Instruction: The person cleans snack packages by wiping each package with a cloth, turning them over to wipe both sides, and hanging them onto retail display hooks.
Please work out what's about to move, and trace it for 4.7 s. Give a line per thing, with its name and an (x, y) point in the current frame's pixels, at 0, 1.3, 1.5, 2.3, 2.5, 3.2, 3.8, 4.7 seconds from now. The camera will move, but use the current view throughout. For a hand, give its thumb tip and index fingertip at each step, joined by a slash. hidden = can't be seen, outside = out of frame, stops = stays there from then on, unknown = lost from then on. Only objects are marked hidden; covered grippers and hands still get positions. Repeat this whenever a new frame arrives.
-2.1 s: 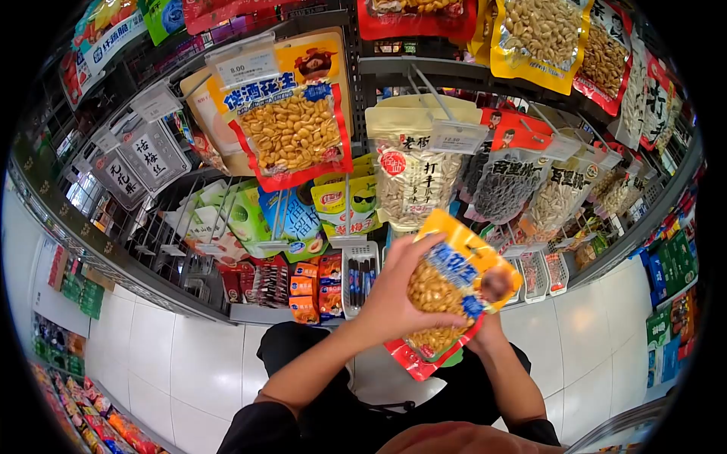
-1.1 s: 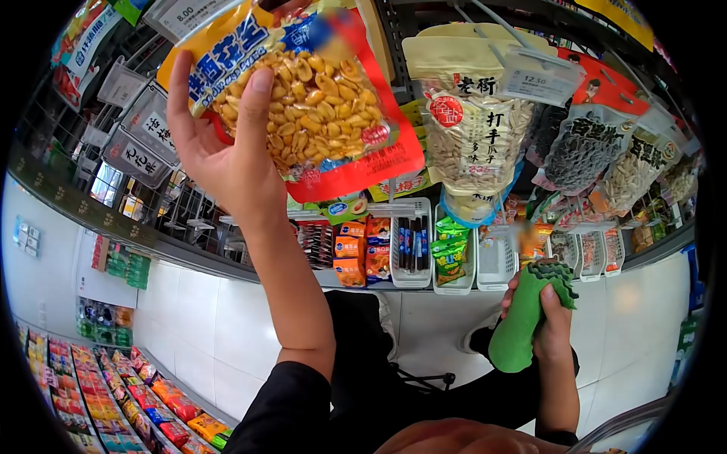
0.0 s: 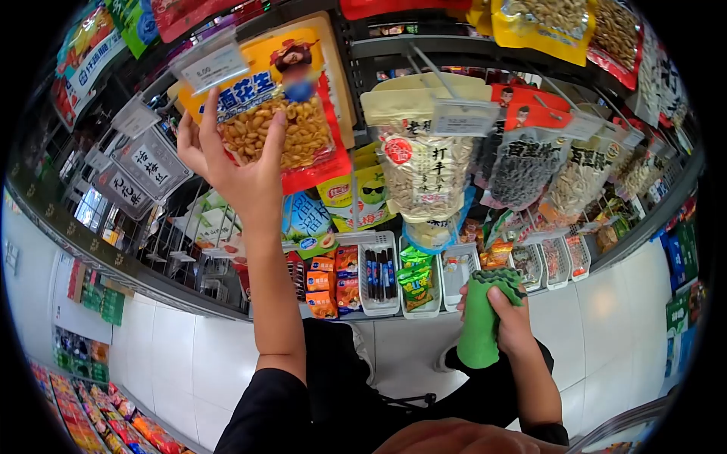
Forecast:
yellow and red peanut bag: (270, 113) (238, 113) (238, 113) (238, 113) (238, 113) (238, 113) (238, 113) hidden
yellow and red peanut bag: (403, 7) (403, 7) outside outside outside (364, 139) (444, 271) (435, 288)
folded green cleaning cloth: (485, 316) (485, 314) (485, 315) (481, 315) (489, 317) (508, 302) (498, 291) (479, 297)
left hand: (281, 115)/(217, 89) outside outside unknown
right hand: (487, 289)/(477, 277) (482, 288)/(476, 275) (481, 289)/(475, 276) (474, 295)/(471, 278) (487, 291)/(477, 279) (524, 266)/(503, 260) (502, 254)/(494, 255) (469, 279)/(481, 264)

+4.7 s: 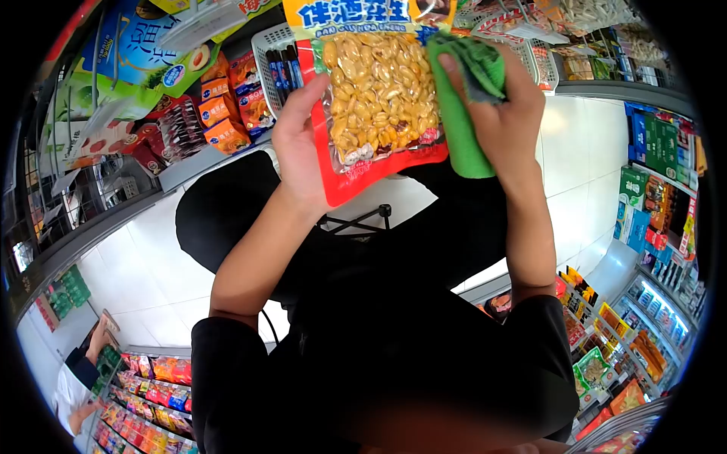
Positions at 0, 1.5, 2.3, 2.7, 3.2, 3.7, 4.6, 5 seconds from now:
yellow and red peanut bag: (377, 82) (362, 83) (353, 79) (354, 84) (358, 87) (370, 87) (407, 95) (415, 93)
folded green cleaning cloth: (466, 100) (438, 126) (398, 165) (410, 134) (369, 184) (384, 158) (395, 167) (421, 141)
left hand: (301, 78)/(375, 50) (289, 65)/(367, 36) (276, 68)/(342, 39) (272, 77)/(338, 43) (274, 75)/(346, 47) (310, 85)/(371, 66) (355, 105)/(390, 77) (375, 115)/(412, 88)
right hand: (445, 67)/(464, 45) (419, 135)/(420, 95) (407, 155)/(390, 128) (398, 142)/(394, 104) (365, 180)/(353, 149) (374, 164)/(364, 131) (385, 165)/(377, 124) (396, 141)/(413, 97)

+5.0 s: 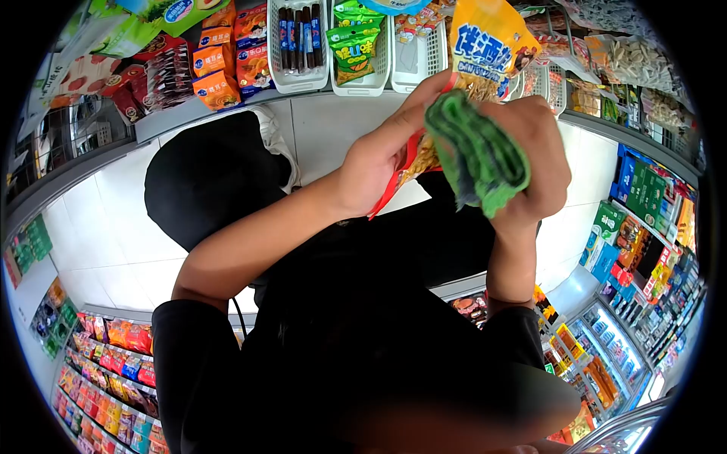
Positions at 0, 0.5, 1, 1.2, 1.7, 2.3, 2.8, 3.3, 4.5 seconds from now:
yellow and red peanut bag: (466, 93) (455, 114) (431, 93) (429, 89) (435, 94) (439, 104) (436, 114) (434, 114) (415, 108)
folded green cleaning cloth: (477, 151) (510, 126) (468, 137) (423, 173) (497, 123) (522, 117) (541, 115) (534, 111) (507, 148)
left hand: (424, 105)/(459, 86) (419, 110)/(458, 92) (370, 71)/(443, 75) (362, 67)/(432, 73) (364, 69)/(443, 66) (373, 87)/(447, 78) (347, 74)/(432, 69) (364, 76)/(440, 75) (351, 61)/(443, 70)
right hand: (445, 141)/(486, 102) (488, 100)/(520, 78) (439, 138)/(464, 93) (413, 172)/(417, 131) (479, 111)/(504, 79) (500, 87)/(533, 75) (527, 82)/(548, 77) (520, 81)/(545, 73) (487, 139)/(500, 107)

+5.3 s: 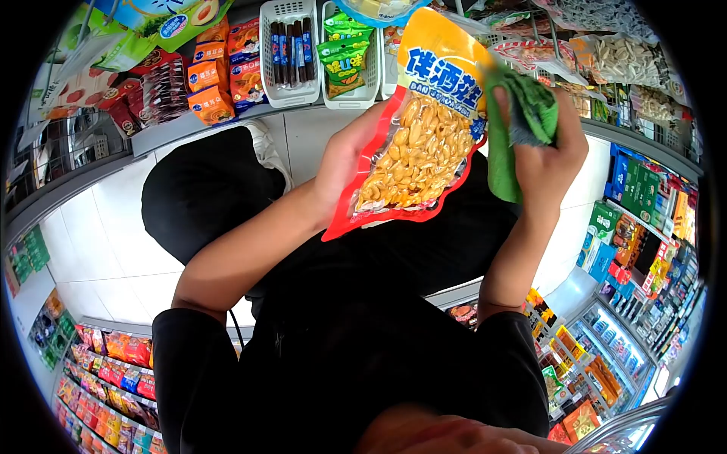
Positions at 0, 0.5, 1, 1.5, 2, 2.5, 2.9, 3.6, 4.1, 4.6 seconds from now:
yellow and red peanut bag: (423, 136) (419, 136) (422, 139) (435, 158) (431, 166) (421, 163) (406, 154) (413, 134) (434, 134) (422, 107)
folded green cleaning cloth: (519, 123) (495, 142) (498, 138) (523, 123) (511, 128) (482, 143) (442, 170) (452, 160) (488, 159) (477, 180)
left hand: (384, 90)/(443, 106) (387, 92)/(442, 106) (392, 95)/(452, 114) (429, 124)/(458, 139) (438, 122)/(455, 150) (425, 114)/(458, 142) (406, 101)/(451, 125) (398, 92)/(451, 115) (440, 144)/(437, 85) (442, 142)/(390, 55)
right hand: (495, 102)/(515, 88) (479, 118)/(498, 94) (475, 122)/(496, 101) (507, 103)/(530, 79) (489, 104)/(513, 79) (460, 132)/(477, 97) (423, 172)/(428, 131) (432, 155)/(446, 118) (465, 141)/(476, 108) (449, 174)/(472, 134)

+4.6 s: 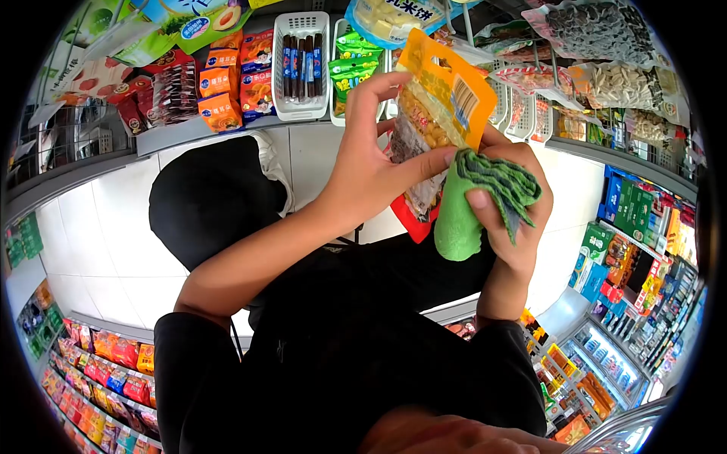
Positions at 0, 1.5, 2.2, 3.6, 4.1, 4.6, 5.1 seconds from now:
yellow and red peanut bag: (434, 131) (417, 141) (414, 154) (417, 168) (409, 164) (407, 155) (401, 145)
folded green cleaning cloth: (480, 199) (506, 160) (488, 155) (502, 158) (485, 155) (500, 158) (501, 154)
left hand: (449, 163)/(407, 80) (347, 100)/(424, 106) (382, 119)/(430, 124) (395, 129)/(427, 133) (394, 127)/(425, 133) (369, 100)/(431, 115) (344, 87)/(418, 94)
right hand: (456, 192)/(478, 157) (490, 134)/(518, 119) (478, 135)/(498, 112) (489, 128)/(512, 109) (467, 142)/(486, 116) (482, 149)/(493, 120) (484, 142)/(498, 118)

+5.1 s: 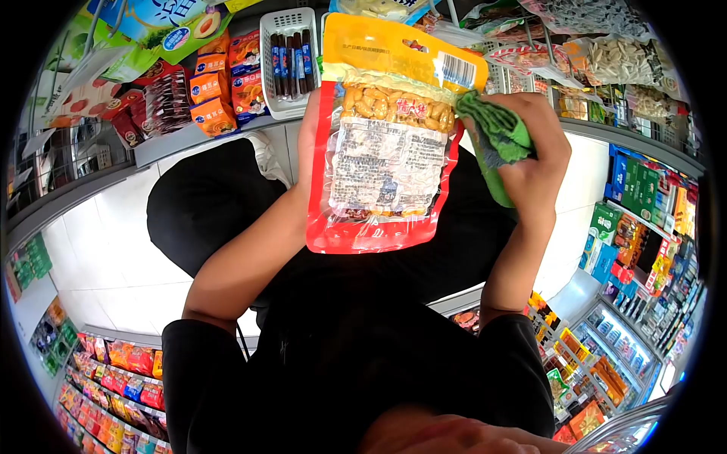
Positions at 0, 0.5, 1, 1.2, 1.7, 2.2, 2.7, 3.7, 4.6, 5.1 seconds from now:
yellow and red peanut bag: (390, 136) (387, 136) (400, 141) (400, 149) (408, 172) (409, 177) (401, 171) (392, 140) (388, 132) hidden
folded green cleaning cloth: (495, 138) (491, 145) (513, 132) (479, 144) (473, 146) (468, 146) (433, 160) (456, 142) (454, 148) (474, 143)
left hand: (325, 82)/(404, 82) (316, 82)/(392, 74) (345, 94)/(407, 100) (369, 110)/(414, 115) (402, 120)/(445, 152) (407, 131)/(442, 160) (392, 113)/(428, 134) (347, 86)/(411, 99) (311, 87)/(396, 78) unknown
right hand: (477, 126)/(490, 100) (473, 138)/(483, 109) (487, 111)/(508, 91) (458, 136)/(471, 105) (445, 136)/(460, 102) (443, 132)/(461, 99) (421, 160)/(422, 125) (444, 136)/(447, 100) (440, 134)/(450, 99) (456, 130)/(473, 99)

